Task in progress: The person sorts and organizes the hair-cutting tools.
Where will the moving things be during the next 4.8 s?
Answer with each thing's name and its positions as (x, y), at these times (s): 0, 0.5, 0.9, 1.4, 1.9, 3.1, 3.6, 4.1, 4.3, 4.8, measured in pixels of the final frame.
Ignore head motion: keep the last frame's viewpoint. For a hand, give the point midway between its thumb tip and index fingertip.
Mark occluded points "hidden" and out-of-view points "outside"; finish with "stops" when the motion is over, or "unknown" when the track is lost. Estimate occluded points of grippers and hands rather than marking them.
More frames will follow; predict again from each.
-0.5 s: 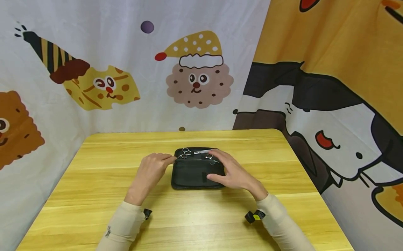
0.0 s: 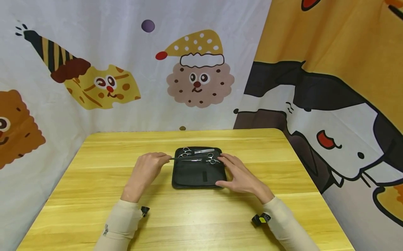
black tail comb: (184, 160) (182, 163) (181, 167) (180, 171) (179, 176) (183, 176) (190, 176) (193, 177) (195, 177) (197, 177)
left hand: (170, 160) (167, 165) (167, 168) (167, 172) (166, 180) (173, 177) (182, 176) (187, 175) (189, 176) (191, 175)

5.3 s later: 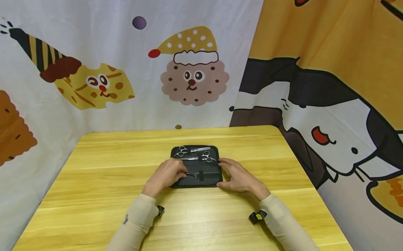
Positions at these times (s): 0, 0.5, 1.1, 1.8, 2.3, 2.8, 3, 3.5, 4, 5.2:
black zippered scissors case: (195, 167) (195, 166) (195, 167) (195, 167) (195, 167) (195, 167) (195, 166) (195, 166) (195, 168) (195, 175)
left hand: (187, 175) (180, 161) (176, 145) (176, 145) (176, 147) (176, 146) (176, 145) (175, 144) (174, 149) (173, 171)

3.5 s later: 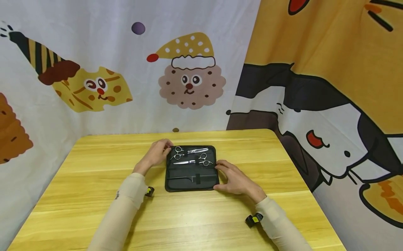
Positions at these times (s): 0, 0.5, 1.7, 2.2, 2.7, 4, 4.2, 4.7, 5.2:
black zippered scissors case: (192, 169) (192, 170) (192, 178) stops
left hand: (173, 147) (171, 151) (170, 173) (170, 180) (168, 188) (186, 176) (188, 178) (184, 179) (183, 180)

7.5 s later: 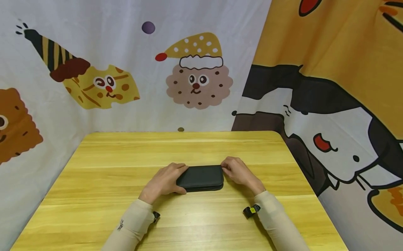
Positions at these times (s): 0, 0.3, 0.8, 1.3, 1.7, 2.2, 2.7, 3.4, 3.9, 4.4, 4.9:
right hand: (223, 168) (223, 168) (224, 170) (225, 171) (228, 174) (229, 179) (228, 185) (225, 193) (221, 196) (215, 198) (209, 199)

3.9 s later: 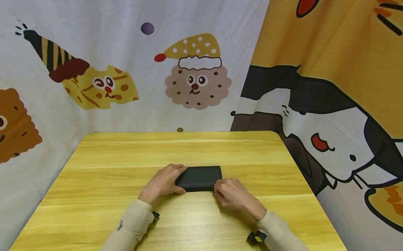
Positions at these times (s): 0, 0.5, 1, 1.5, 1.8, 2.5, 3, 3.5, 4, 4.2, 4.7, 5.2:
right hand: (220, 195) (214, 198) (208, 199) (203, 199) (199, 199) (199, 202) (198, 202) (204, 177) (208, 171) (208, 172) (208, 179) (208, 178)

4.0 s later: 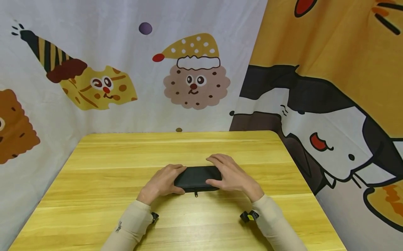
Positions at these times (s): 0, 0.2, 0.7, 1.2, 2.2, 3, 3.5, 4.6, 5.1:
right hand: (207, 171) (207, 172) (208, 179) stops

